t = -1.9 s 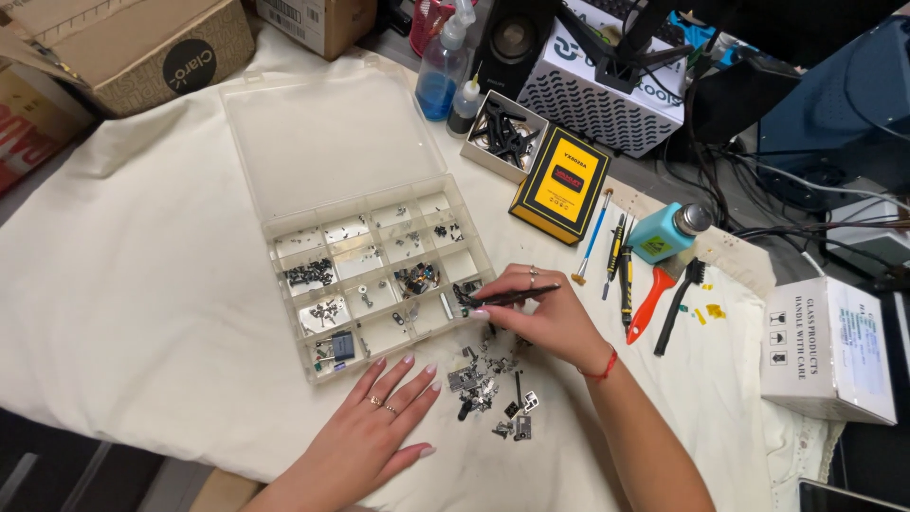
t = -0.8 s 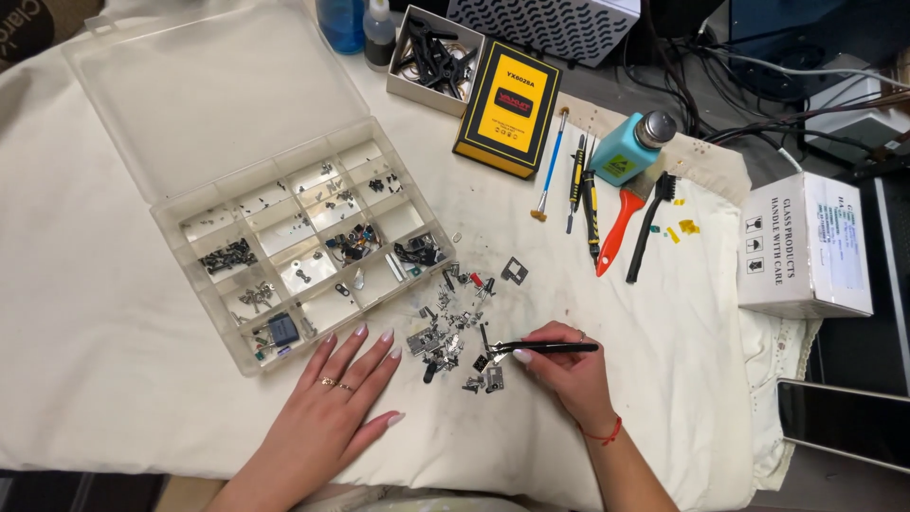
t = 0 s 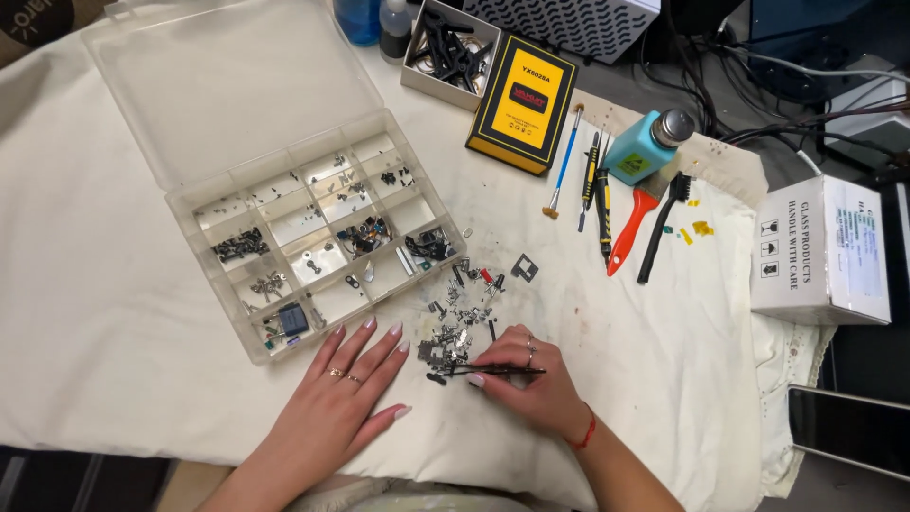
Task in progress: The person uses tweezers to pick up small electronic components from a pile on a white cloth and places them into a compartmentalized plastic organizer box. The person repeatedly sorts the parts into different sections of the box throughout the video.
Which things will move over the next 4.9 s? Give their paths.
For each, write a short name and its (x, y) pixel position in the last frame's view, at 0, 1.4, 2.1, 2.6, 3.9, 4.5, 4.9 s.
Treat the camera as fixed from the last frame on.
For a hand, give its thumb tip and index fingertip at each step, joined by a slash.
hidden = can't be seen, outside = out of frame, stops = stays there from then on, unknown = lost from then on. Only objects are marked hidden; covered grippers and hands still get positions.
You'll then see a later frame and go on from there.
right hand: (474, 377)/(475, 366) (485, 367)/(487, 355) (479, 372)/(485, 363) (479, 371)/(484, 362) (479, 372)/(484, 366) (477, 374)/(483, 366) (485, 363)/(490, 356)

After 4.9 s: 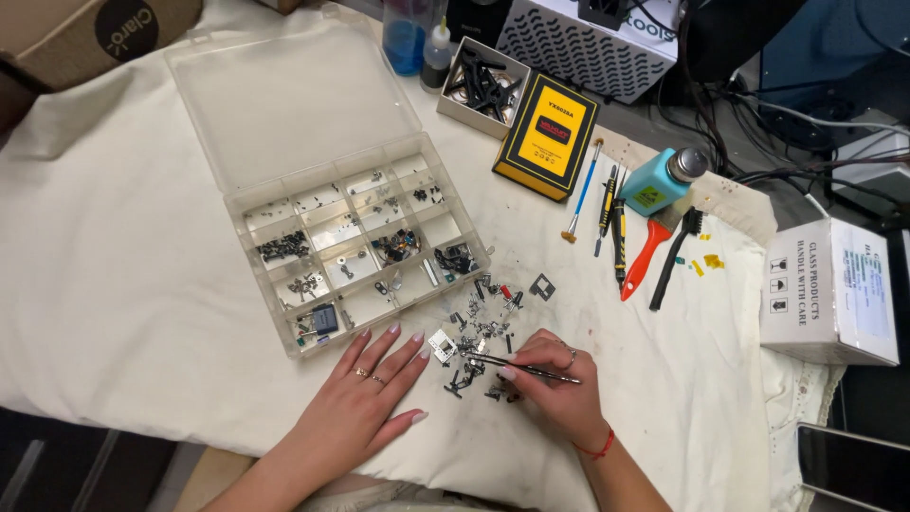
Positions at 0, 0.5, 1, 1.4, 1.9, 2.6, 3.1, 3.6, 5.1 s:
black tweezers: (523, 368) (455, 288) (376, 263) (376, 249) (340, 270) (352, 278) (570, 316) (583, 329) (540, 345)
tiny silver metal part: (466, 353) (390, 285) (325, 268) (317, 263) (294, 285) hidden hidden hidden hidden
right hand: (505, 371)/(510, 365) (432, 289)/(437, 285) (352, 266)/(357, 264) (348, 251)/(359, 253) (311, 282)/(322, 276) (326, 282)/(336, 277) (548, 313)/(557, 307) (567, 323)/(572, 322) (526, 337)/(531, 339)

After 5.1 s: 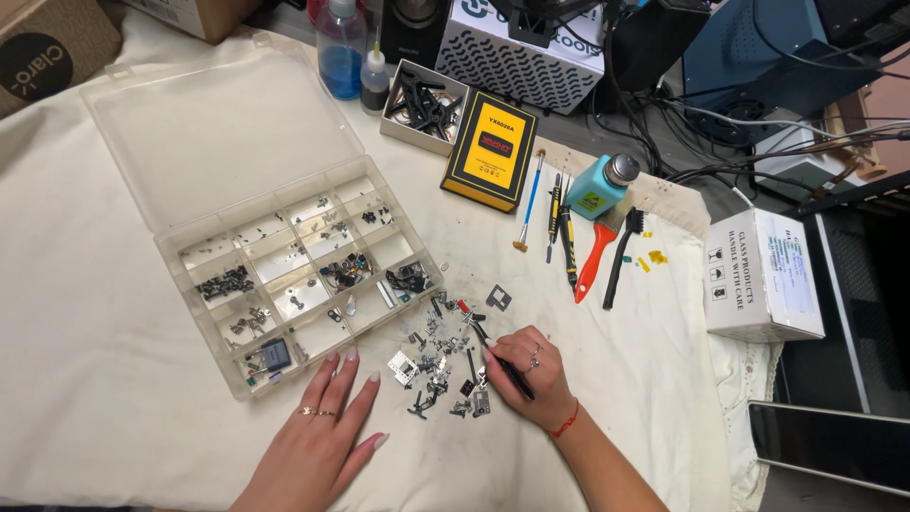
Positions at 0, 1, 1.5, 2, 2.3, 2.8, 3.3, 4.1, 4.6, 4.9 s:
black tweezers: (500, 360) (524, 337) (422, 226) (367, 203) (402, 217) (527, 286) (528, 320) stops
right hand: (487, 353)/(491, 355) (506, 331)/(510, 332) (394, 219)/(398, 218) (344, 203)/(350, 206) (377, 213)/(380, 215) (510, 282)/(512, 282) (510, 319)/(507, 308) (501, 323)/(503, 308) (502, 320)/(508, 314) (502, 320)/(508, 314)

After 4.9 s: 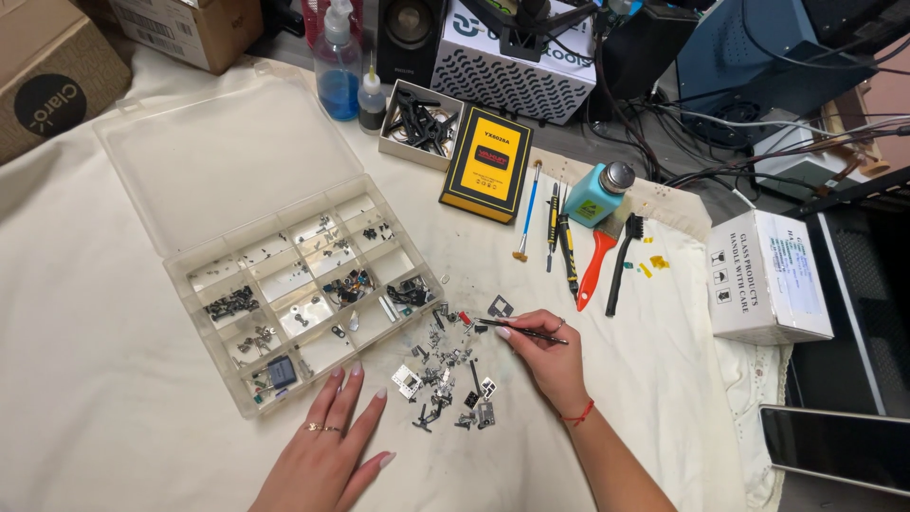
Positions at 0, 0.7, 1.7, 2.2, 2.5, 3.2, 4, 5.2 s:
black tweezers: (523, 331) (516, 339) (459, 310) (278, 257) (260, 260) (356, 272) (524, 341) (510, 332)
right hand: (503, 333)/(508, 327) (496, 338)/(503, 336) (433, 310)/(439, 302) (246, 263)/(253, 258) (229, 267)/(236, 263) (325, 275)/(333, 264) (506, 342)/(511, 334) (490, 333)/(496, 326)

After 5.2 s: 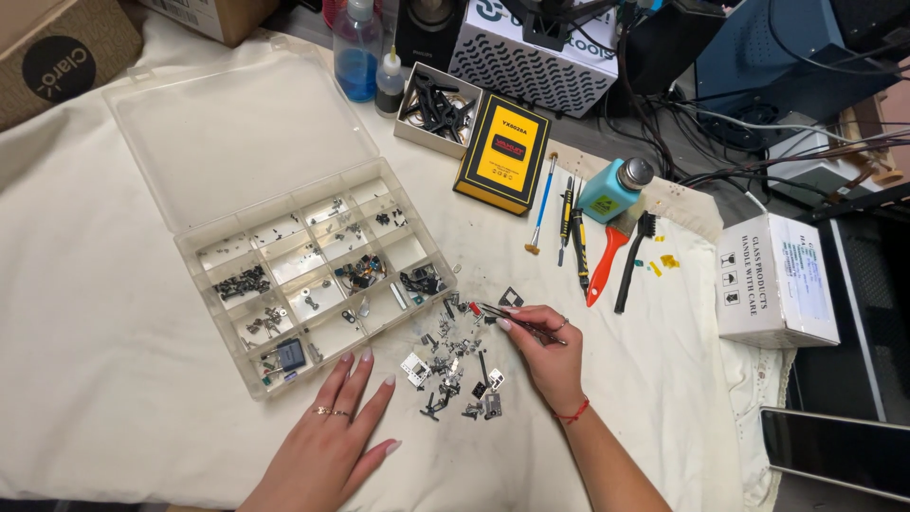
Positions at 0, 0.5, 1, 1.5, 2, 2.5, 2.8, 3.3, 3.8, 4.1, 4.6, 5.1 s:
black tweezers: (523, 324) (525, 326) (524, 319) (425, 279) (259, 252) (286, 249) (391, 261) (541, 312) (546, 345) (534, 347) (526, 352) (514, 358)
right hand: (504, 323)/(510, 318) (504, 324)/(511, 318) (505, 318)/(510, 311) (396, 284)/(406, 275) (233, 258)/(240, 252) (256, 253)/(264, 246) (361, 264)/(368, 251) (520, 310)/(530, 303) (528, 342)/(534, 335) (515, 346)/(522, 338) (508, 348)/(513, 344) (498, 350)/(500, 347)

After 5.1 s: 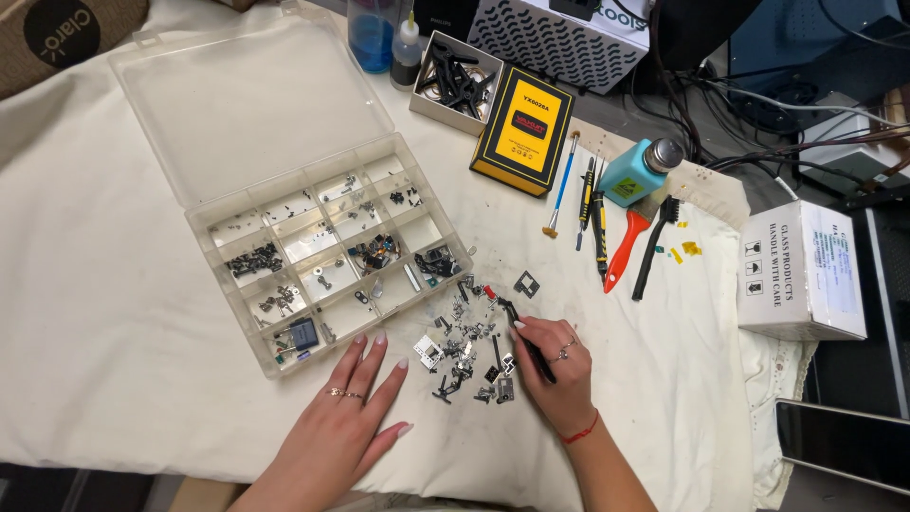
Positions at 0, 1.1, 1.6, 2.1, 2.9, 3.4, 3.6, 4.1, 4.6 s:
black tweezers: (530, 346) (553, 329) (558, 316) (518, 247) (454, 193) (452, 227) (440, 227) (434, 224) (449, 223)
small black component: (503, 303) (500, 319) (513, 309) (455, 243) (399, 188) (411, 233) (408, 234) (407, 234) hidden
right hand: (514, 337)/(517, 333) (538, 334)/(549, 326) (549, 321)/(551, 314) (497, 250)/(503, 241) (427, 200)/(435, 189) (426, 231)/(435, 229) (419, 232)/(424, 232) (413, 229)/(419, 230) (423, 228)/(432, 228)

